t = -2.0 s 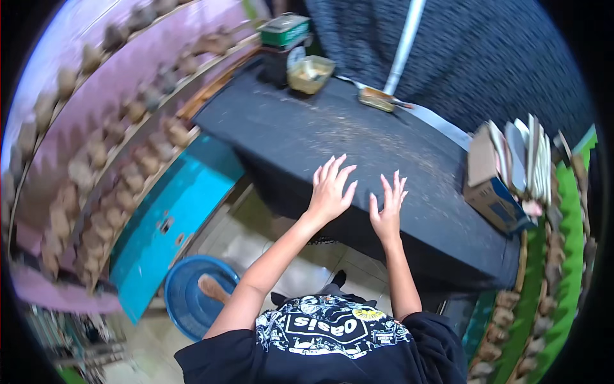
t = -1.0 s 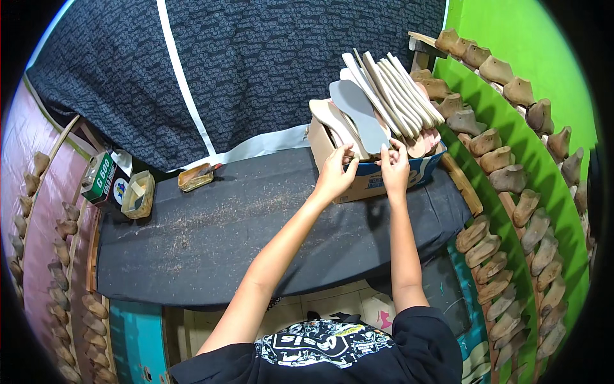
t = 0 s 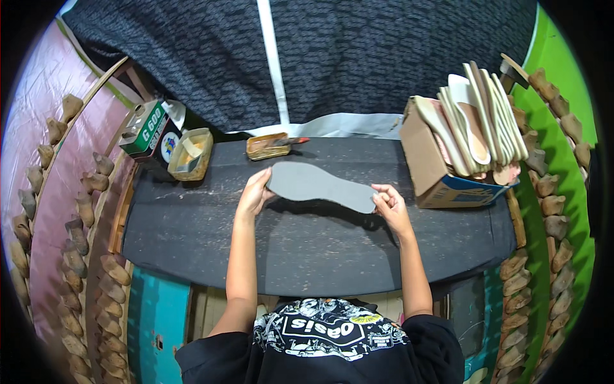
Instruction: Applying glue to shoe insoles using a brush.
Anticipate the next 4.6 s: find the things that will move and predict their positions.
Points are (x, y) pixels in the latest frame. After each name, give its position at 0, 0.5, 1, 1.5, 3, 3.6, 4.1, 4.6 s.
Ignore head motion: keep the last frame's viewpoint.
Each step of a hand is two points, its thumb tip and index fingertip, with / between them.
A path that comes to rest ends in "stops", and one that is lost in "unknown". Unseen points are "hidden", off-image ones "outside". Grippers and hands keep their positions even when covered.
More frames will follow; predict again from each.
grey and tan shoe insole: (322, 187) (274, 196) (275, 206) (280, 212) (281, 237) (277, 240) (288, 217) (285, 215)
glue brush with red handle: (288, 142) (288, 142) (290, 142) (284, 134) (290, 136) (301, 152) (295, 176) (266, 207)
left hand: (266, 168)/(278, 167) (228, 186)/(237, 185) (233, 197)/(238, 193) (237, 196)/(232, 197) (243, 205)/(245, 200) (237, 211)/(242, 214) (246, 200)/(249, 203) (246, 202)/(249, 206)
right hand: (377, 196)/(375, 186) (323, 164)/(324, 162) (302, 138)/(304, 136) (299, 134)/(301, 131) (309, 133)/(310, 130) (336, 155)/(328, 157) (335, 176)/(326, 175) (294, 206)/(292, 201)

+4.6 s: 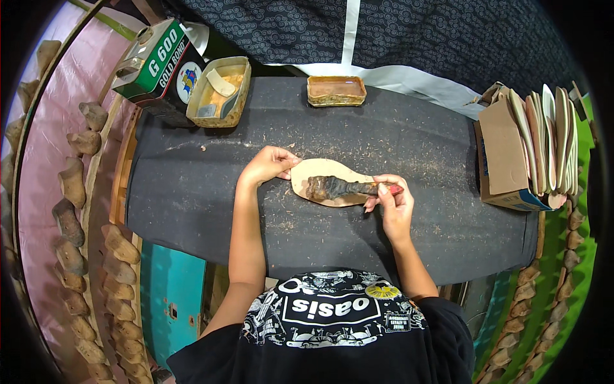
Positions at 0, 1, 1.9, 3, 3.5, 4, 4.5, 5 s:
glue brush with red handle: (352, 187) (345, 194) (360, 202) (386, 189) (366, 189) (358, 177) (384, 178) (379, 95)
right hand: (382, 186)/(378, 178) (366, 196)/(365, 186) (383, 199)/(379, 193) (410, 180)/(405, 180) (388, 179)/(383, 182) (392, 174)/(383, 171) (411, 167)/(405, 169) (408, 101)/(402, 98)

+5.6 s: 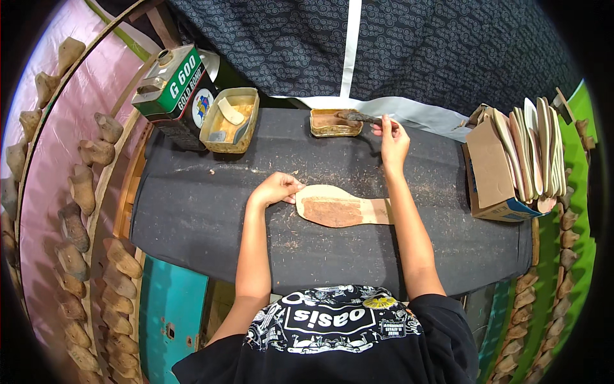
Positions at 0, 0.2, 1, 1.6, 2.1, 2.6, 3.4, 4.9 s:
glue brush with red handle: (366, 119) (375, 128) (367, 196) (357, 192) (347, 191) (347, 189) (360, 186) (383, 194)
right hand: (385, 117)/(381, 118) (399, 132)/(393, 128) (394, 187)/(389, 188) (385, 185)/(379, 184) (379, 186)/(371, 185) (380, 186)/(372, 184) (386, 184)/(380, 181) (409, 182)/(402, 184)

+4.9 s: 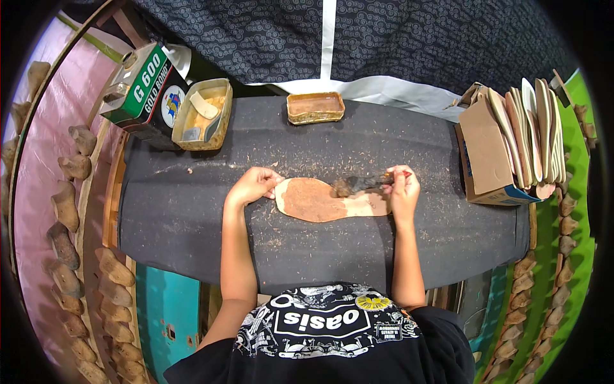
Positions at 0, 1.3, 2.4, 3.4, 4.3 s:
grey and tan shoe insole: (332, 202) (320, 187) (313, 173) stops
glue brush with red handle: (370, 182) (354, 100) (351, 170) (379, 178) (358, 168)
left hand: (281, 179)/(283, 184) (266, 164)/(270, 155) (257, 145)/(255, 141) stops
right hand: (399, 168)/(391, 171) (377, 97)/(372, 98) (383, 170)/(373, 166) (394, 173)/(399, 170) (382, 171)/(384, 166)

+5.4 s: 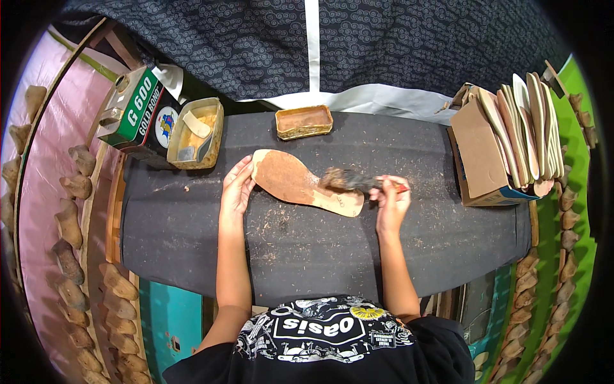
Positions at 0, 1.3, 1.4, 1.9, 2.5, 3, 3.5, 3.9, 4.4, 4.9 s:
grey and tan shoe insole: (306, 186) (304, 186) (303, 186) (290, 180) (292, 178) (294, 187) (295, 204) stops
glue brush with red handle: (363, 182) (384, 191) (392, 192) (347, 129) (329, 116) (348, 165) (330, 218) (327, 229) (327, 233) (336, 252)
left hand: (249, 166)/(250, 158) (249, 167)/(250, 160) (249, 166)/(249, 160) (234, 163)/(234, 157) (238, 162)/(237, 156) (237, 164)/(238, 157) (249, 168)/(250, 160) stops
right hand: (389, 181)/(391, 178) (408, 182)/(409, 183) (412, 182)/(413, 182) (366, 125)/(369, 125) (337, 109)/(343, 110) (377, 162)/(377, 160) (355, 218)/(358, 213) (342, 235)/(350, 229) (339, 236)/(348, 233) (343, 250)/(351, 249)

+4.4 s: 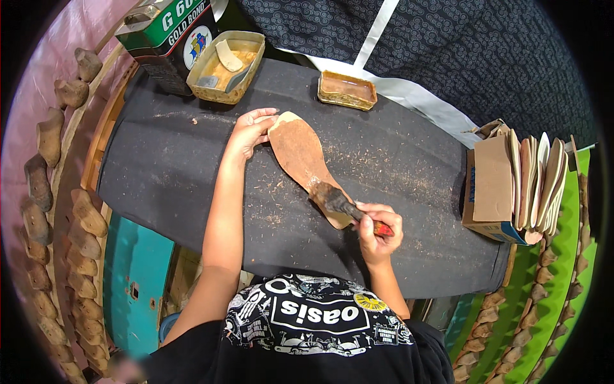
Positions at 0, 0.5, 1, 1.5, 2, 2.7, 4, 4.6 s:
glue brush with red handle: (350, 209) (354, 232) (337, 203) (372, 235) (369, 224) (363, 228) (366, 244) (370, 247)
right hand: (361, 216)/(372, 215) (360, 231)/(370, 233) (351, 209)/(359, 210) (384, 231)/(389, 236) (384, 225)/(389, 231) (371, 231)/(380, 237) (376, 247)/(383, 244) (382, 250)/(388, 247)

